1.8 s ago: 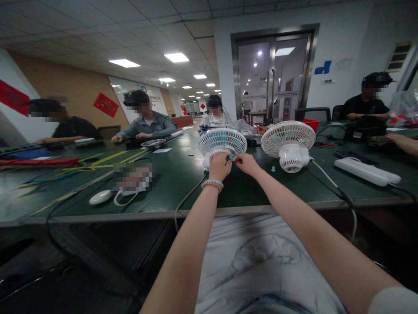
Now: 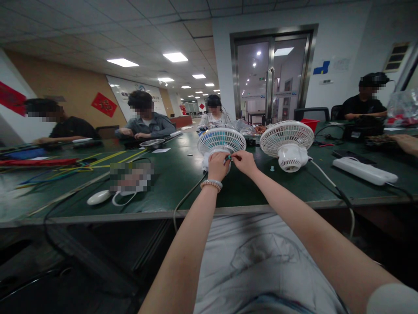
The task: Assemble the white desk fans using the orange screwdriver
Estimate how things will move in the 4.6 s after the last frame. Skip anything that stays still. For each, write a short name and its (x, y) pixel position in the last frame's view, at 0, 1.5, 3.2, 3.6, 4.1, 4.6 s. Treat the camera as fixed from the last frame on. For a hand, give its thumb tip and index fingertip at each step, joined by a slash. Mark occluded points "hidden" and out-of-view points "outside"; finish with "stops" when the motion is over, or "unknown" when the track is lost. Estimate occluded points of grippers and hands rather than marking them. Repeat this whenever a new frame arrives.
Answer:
orange screwdriver: hidden (261, 142) (258, 150) stops
right hand: (235, 157)/(230, 156) (265, 138)/(263, 136) (266, 146)/(259, 144) (265, 143)/(259, 146) stops

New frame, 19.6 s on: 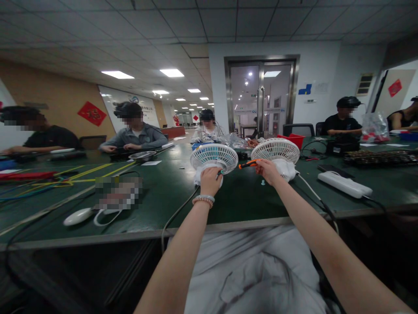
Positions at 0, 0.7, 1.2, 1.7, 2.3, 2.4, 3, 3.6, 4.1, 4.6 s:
orange screwdriver: (250, 164) (251, 163) (250, 165) (250, 164) (249, 164) (250, 164) (249, 165) (250, 164) (252, 169) (252, 189)
right hand: (256, 161)/(256, 163) (255, 163)/(253, 160) (255, 161)/(254, 165) (256, 163)/(252, 160) (256, 161)/(252, 158) (257, 161)/(252, 158) (257, 159)/(254, 159) (257, 160)/(256, 163) (255, 163)/(254, 168) (244, 187)/(250, 195)

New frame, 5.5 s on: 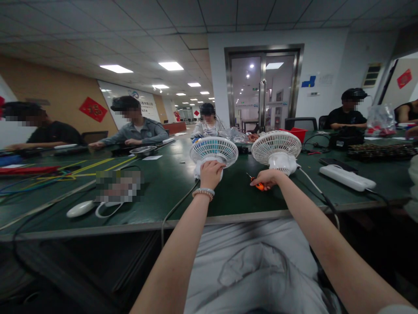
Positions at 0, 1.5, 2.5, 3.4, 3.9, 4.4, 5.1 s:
white desk fan with blue blades: (214, 155) (214, 155) (214, 158) (213, 159) (215, 160) (218, 159) (221, 161)
left hand: (222, 168)/(226, 166) (222, 168)/(223, 161) (208, 167)/(198, 159) (204, 165)/(200, 168) unknown
right hand: (249, 187)/(258, 186) (252, 184)/(265, 185) (235, 154)/(239, 163) (216, 173)/(221, 163) (221, 178)/(224, 165) (225, 181)/(225, 170) (225, 181)/(224, 170)

